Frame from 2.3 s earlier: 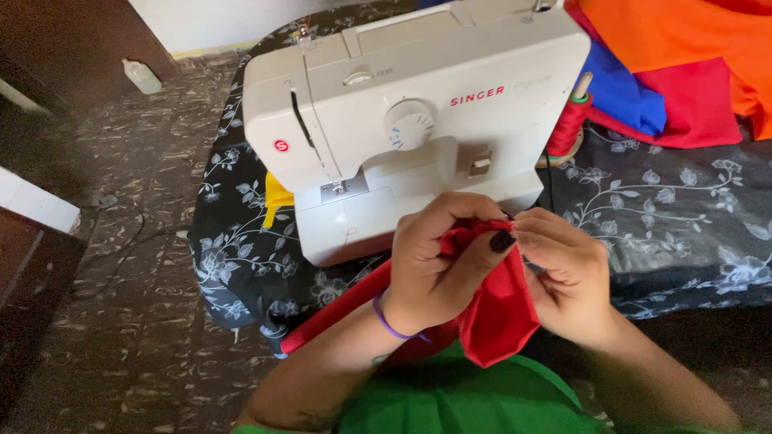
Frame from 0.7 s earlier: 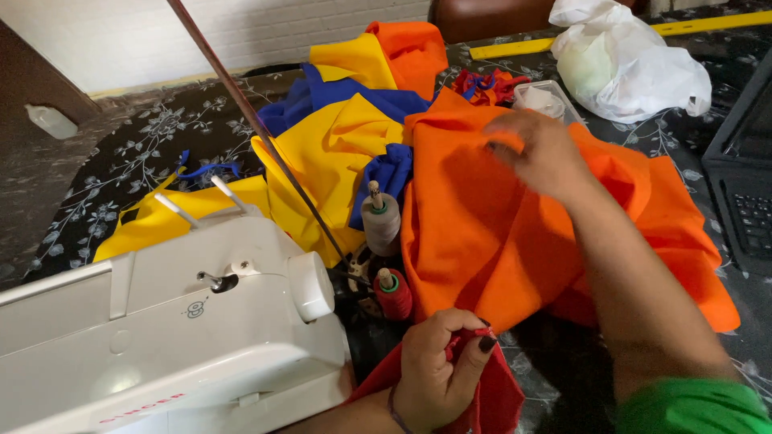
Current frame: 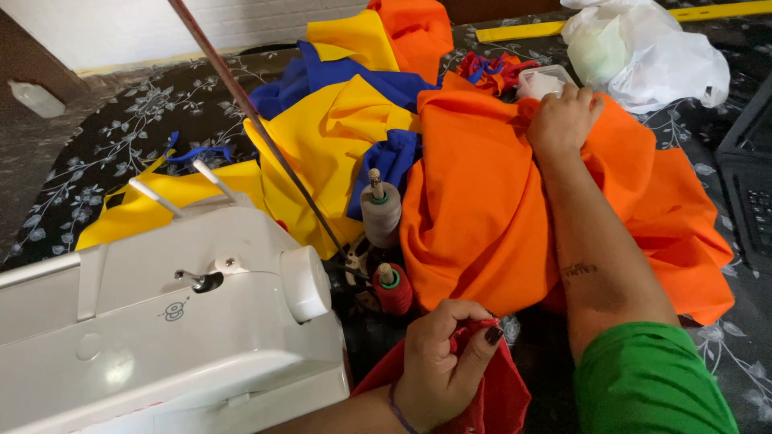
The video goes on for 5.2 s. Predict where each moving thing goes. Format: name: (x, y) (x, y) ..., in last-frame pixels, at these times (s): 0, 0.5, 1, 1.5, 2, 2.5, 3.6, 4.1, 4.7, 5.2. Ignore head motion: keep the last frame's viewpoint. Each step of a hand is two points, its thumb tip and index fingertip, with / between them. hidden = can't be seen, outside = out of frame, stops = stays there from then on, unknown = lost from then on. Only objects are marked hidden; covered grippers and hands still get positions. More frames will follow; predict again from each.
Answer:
red sewn fabric piece: (482, 386) (475, 391) (477, 391) (482, 398) (399, 392) outside outside stops
large orange fabric: (531, 211) (549, 220) stops
clear plastic box: (545, 84) (545, 84) (546, 84) (535, 52) (516, 356) (489, 386) (488, 393) (486, 395) (484, 387) (503, 377)
clear plastic lid: (545, 81) (545, 81) (546, 81) (535, 49) (514, 350) (491, 376) (498, 373) (507, 370) (500, 381) (654, 390)
white card with pin wheel: hidden hidden hidden hidden (511, 358) (474, 398) stops
left hand: (492, 329)/(490, 321) (489, 330)/(487, 318) (492, 327)/(492, 315) (501, 331)/(500, 319) outside outside/(422, 343) (448, 430)/(427, 348) outside/(434, 366) (469, 429)/(437, 347) (464, 424)/(438, 346)
right hand: (544, 117)/(551, 107) (535, 118)/(597, 90) (519, 88)/(588, 75) (527, 65)/(566, 19) (559, 389)/(509, 299) (494, 431)/(457, 358) outside/(443, 343) (429, 398)/(453, 349) (499, 360)/(495, 358) (561, 347)/(550, 340)

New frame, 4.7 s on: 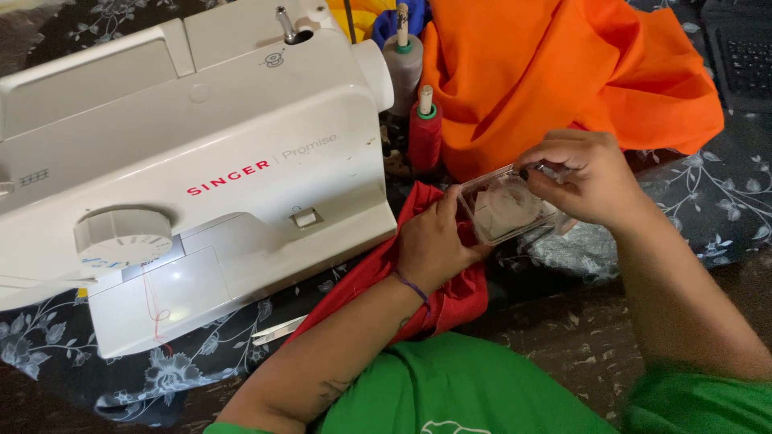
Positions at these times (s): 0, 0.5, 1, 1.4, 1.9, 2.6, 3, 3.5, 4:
clear plastic lid: (521, 200) (647, 194) stops
white card with pin wheel: (507, 207) (507, 207) (514, 215) (513, 214) (510, 163) (505, 159) (515, 149) stops
right hand: (525, 169)/(521, 169) (572, 166)/(563, 161) (540, 221)/(536, 205) (541, 212)/(542, 198) (526, 156)/(525, 122) (509, 203)/(514, 211) (510, 193)/(487, 187) (539, 195)/(528, 203) (522, 198)/(512, 190)

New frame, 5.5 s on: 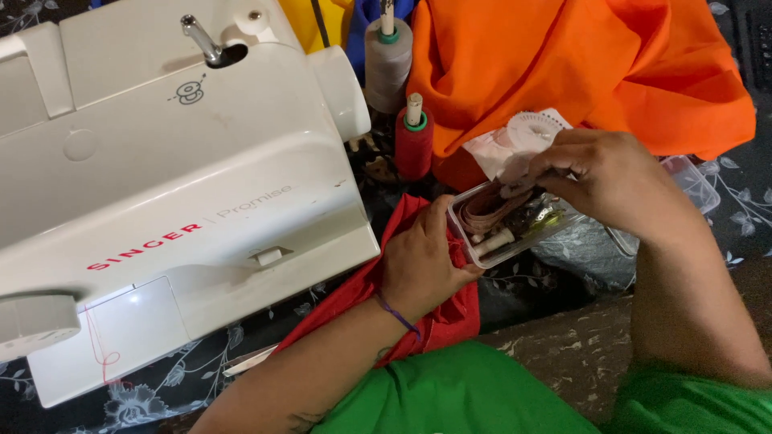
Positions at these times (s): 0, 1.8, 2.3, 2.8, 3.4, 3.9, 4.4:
red sewn fabric piece: (428, 319) (407, 337) (332, 368) (348, 365) outside outside outside
yellow-green thread snips: (545, 219) (653, 213) (432, 271) (382, 285) hidden hidden hidden
left hand: (480, 272)/(450, 201) (401, 313)/(398, 283) outside/(154, 419) outside/(245, 372) outside outside outside
right hand: (533, 187)/(531, 174) (673, 198)/(681, 185) (421, 286)/(410, 259) (387, 304)/(378, 281) outside/(219, 382) outside/(217, 388) outside/(206, 417)

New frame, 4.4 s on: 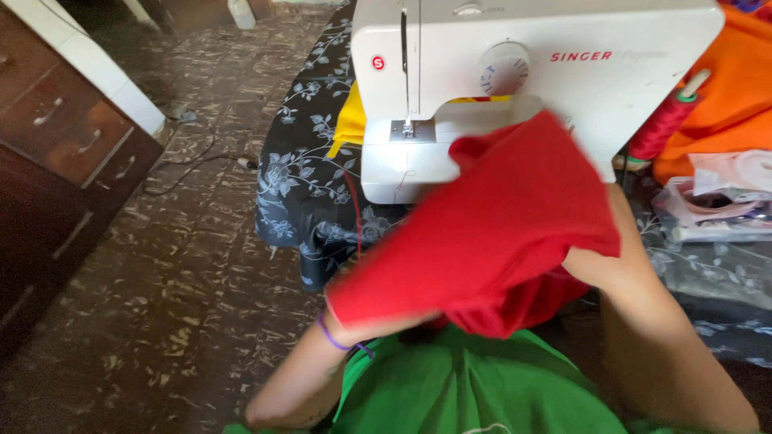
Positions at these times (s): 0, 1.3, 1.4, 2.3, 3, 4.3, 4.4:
red sewn fabric piece: (489, 235) (426, 266) (438, 276) (425, 274) (421, 271) (413, 255) (413, 255)
yellow-green thread snips: hidden (504, 306) (503, 298) (556, 308) (528, 269) (495, 291) (495, 291)
left hand: (436, 241)/(373, 159) (474, 279)/(472, 223) (455, 255)/(449, 202) (416, 241)/(413, 228) (451, 260)/(438, 236) (467, 263)/(461, 247) (468, 265)/(460, 245)
right hand: (516, 240)/(500, 203) (490, 268)/(492, 266) (493, 268)/(492, 263) (526, 292)/(501, 288) (522, 292)/(512, 268) (507, 282)/(490, 315) (507, 284)/(490, 313)

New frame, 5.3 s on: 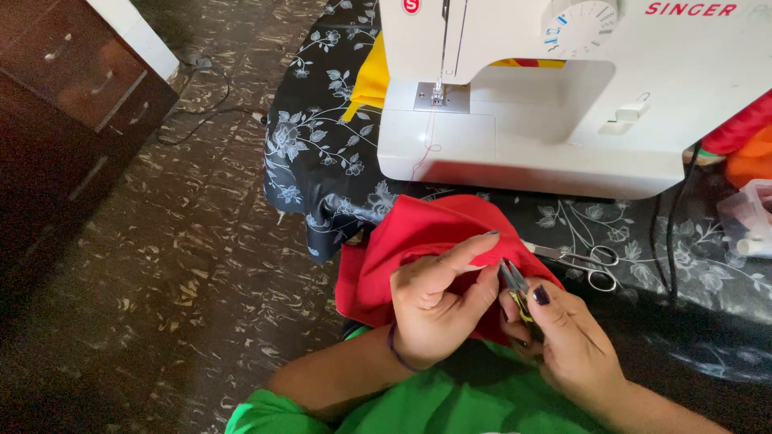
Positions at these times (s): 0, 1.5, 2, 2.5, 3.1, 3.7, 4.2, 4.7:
left hand: (497, 265)/(491, 237) (492, 274)/(502, 234) (491, 263)/(496, 235) (490, 261)/(502, 242) (491, 265)/(504, 242) stops

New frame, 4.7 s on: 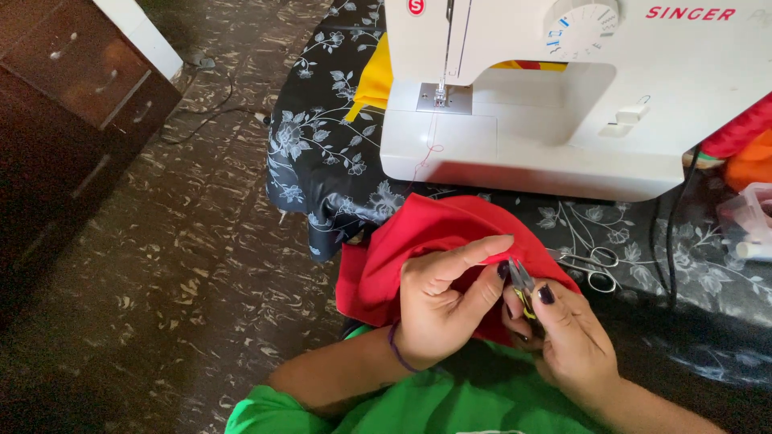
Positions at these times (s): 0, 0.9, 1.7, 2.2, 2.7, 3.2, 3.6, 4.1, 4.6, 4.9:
red sewn fabric piece: (434, 247) (433, 251) (436, 250) (436, 251) (455, 270) (466, 289) (473, 300) (478, 296) (475, 298) (473, 301)
yellow-green thread snips: (522, 291) (518, 295) (522, 294) (525, 294) (592, 321) (621, 237) (623, 230) (625, 245) (567, 288) (561, 281)
left hand: (499, 266)/(511, 241) (493, 266)/(494, 227) (496, 264)/(502, 229) (504, 268)/(506, 231) (500, 261)/(505, 253) (488, 262)/(495, 229) (498, 275)/(506, 263) (516, 279)/(515, 266) (504, 276)/(505, 264) (509, 281)/(510, 269)
right hand: (541, 287)/(516, 320) (534, 291)/(517, 326) (538, 291)/(520, 322) (543, 292)/(523, 322) (512, 290)/(593, 320) (536, 252)/(526, 249) (542, 253)/(586, 264) (555, 247)/(596, 265) (571, 311)/(577, 296) (567, 299)/(579, 293)

